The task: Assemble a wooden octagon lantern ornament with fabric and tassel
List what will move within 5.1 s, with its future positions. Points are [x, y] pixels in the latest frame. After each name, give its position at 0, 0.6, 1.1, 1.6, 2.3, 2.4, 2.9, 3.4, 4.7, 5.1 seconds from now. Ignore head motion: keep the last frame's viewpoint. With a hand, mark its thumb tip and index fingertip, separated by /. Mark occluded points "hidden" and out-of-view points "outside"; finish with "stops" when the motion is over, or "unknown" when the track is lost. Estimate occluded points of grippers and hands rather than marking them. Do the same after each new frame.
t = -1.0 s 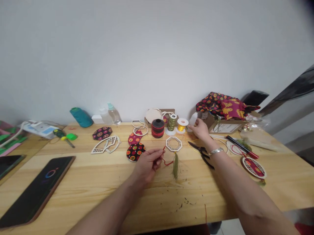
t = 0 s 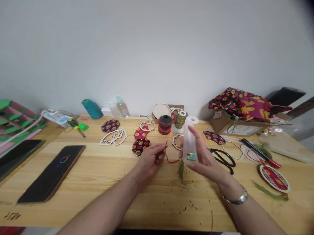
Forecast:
translucent white glue bottle: [189, 142] [188, 149] [187, 156] [201, 154] [203, 148] [201, 148] [200, 145] [203, 144] [199, 145] [200, 145]
short red cord: [168, 160] [168, 159] [167, 145] [166, 158] [168, 155] [168, 155] [169, 148] [169, 148] [170, 150] [171, 151]
left hand: [168, 145]/[167, 147] [168, 145]/[167, 147] [168, 145]/[166, 150] [167, 144]/[167, 146] [168, 149]/[171, 147] [168, 149]/[171, 148] [169, 150]/[172, 149] [169, 149]/[172, 150] stops
right hand: [187, 162]/[189, 127] [178, 175]/[192, 128] [177, 182]/[186, 133] [187, 154]/[186, 137] [188, 149]/[186, 144] [187, 148]/[185, 145] [186, 148]/[185, 146] [188, 145]/[187, 141] [185, 148]/[185, 147] [186, 148]/[185, 147]

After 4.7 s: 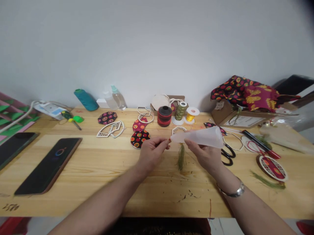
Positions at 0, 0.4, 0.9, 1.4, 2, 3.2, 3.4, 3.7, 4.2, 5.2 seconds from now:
translucent white glue bottle: [200, 136] [201, 136] [201, 136] [199, 136] [200, 136] [199, 137] [206, 136] [197, 138] [199, 139] [222, 123]
short red cord: [169, 142] [170, 143] [169, 145] [169, 153] [169, 140] [170, 142] [170, 140] [169, 142] [169, 158] [170, 162]
left hand: [170, 141]/[172, 143] [171, 141]/[172, 144] [173, 140]/[171, 144] [171, 140]/[169, 146] [168, 142]/[171, 143] [170, 142]/[172, 146] [171, 140]/[170, 146] [171, 140]/[171, 143] [168, 142]/[165, 144] [177, 152]/[175, 155]
right hand: [185, 140]/[185, 139] [186, 139]/[184, 139] [186, 140]/[185, 140] [185, 140]/[184, 140] [186, 139]/[186, 139] [185, 140]/[184, 138] [189, 137]/[189, 137] [183, 141]/[183, 138] [185, 141]/[183, 137] [207, 124]/[225, 110]

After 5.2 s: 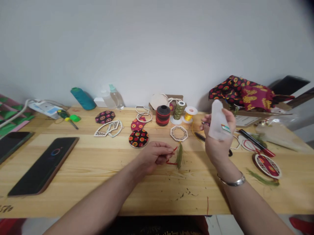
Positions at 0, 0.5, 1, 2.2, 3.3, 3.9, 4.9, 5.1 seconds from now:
translucent white glue bottle: [219, 122] [215, 112] [204, 118] stops
short red cord: [168, 161] [166, 159] [164, 155] [164, 151] [165, 151] [163, 151] [167, 144] [168, 144]
wooden octagon frame with green tassel: [179, 133] [179, 133] [179, 133] [178, 134] [176, 147] [177, 147] [178, 151] [179, 151]
left hand: [175, 151]/[174, 154] [172, 145]/[170, 150] [168, 139]/[167, 142] [167, 138]/[167, 140] [171, 141]/[171, 141] [170, 139]/[171, 140] [170, 143]/[175, 141] [170, 143]/[175, 140]
right hand: [205, 123]/[223, 109] [204, 121]/[227, 105] [198, 120]/[200, 117] [185, 133]/[188, 136] [178, 135]/[177, 130] [176, 138]/[176, 138] [176, 139]/[177, 135] [176, 139]/[177, 135]

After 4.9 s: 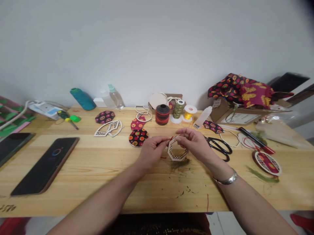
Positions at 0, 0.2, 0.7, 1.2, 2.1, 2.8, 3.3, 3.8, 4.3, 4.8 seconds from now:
left hand: [169, 141]/[174, 140] [170, 141]/[174, 139] [169, 140]/[175, 140] [169, 140]/[175, 139] [173, 145]/[175, 142] [173, 146]/[175, 145] [173, 146]/[175, 143] [166, 139]/[167, 134] [167, 138]/[169, 135] [167, 134]/[170, 152]
right hand: [176, 138]/[177, 133] [176, 138]/[177, 134] [176, 138]/[176, 134] [175, 139]/[176, 135] [174, 142]/[171, 131] [174, 143]/[173, 141] [175, 142]/[174, 142] [175, 142]/[175, 142] [178, 139]/[177, 139] [178, 140]/[177, 140]

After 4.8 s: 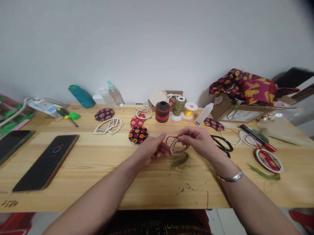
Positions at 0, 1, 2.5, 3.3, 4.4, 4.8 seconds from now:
short red cord: [167, 140] [164, 145] [167, 147] [168, 146] [168, 146] [170, 141]
wooden octagon frame with green tassel: [180, 145] [181, 158] [180, 147] [179, 147] [177, 148] [176, 148]
left hand: [167, 132]/[170, 149] [167, 137]/[168, 134] [169, 138]/[171, 136] [170, 138]/[170, 135] [172, 139]/[173, 140] [173, 142]/[174, 140]
right hand: [178, 138]/[178, 137] [176, 150]/[174, 152] [177, 139]/[176, 139] [176, 140]/[175, 140] stops

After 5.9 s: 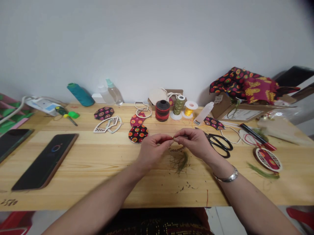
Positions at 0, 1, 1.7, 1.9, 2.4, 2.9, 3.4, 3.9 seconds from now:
short red cord: [171, 139] [175, 138] [171, 138] [171, 138] [171, 139] [171, 138] [170, 139] [172, 131]
wooden octagon frame with green tassel: [177, 146] [176, 141] [177, 143] [177, 143] [177, 143] [176, 142] [176, 141] [179, 139]
right hand: [174, 139]/[174, 139] [178, 137]/[174, 139] [177, 138]/[174, 139] [176, 138]/[174, 139] [178, 138]/[174, 140] [176, 139]/[173, 137] [178, 137]/[177, 139] [183, 131]/[181, 133]

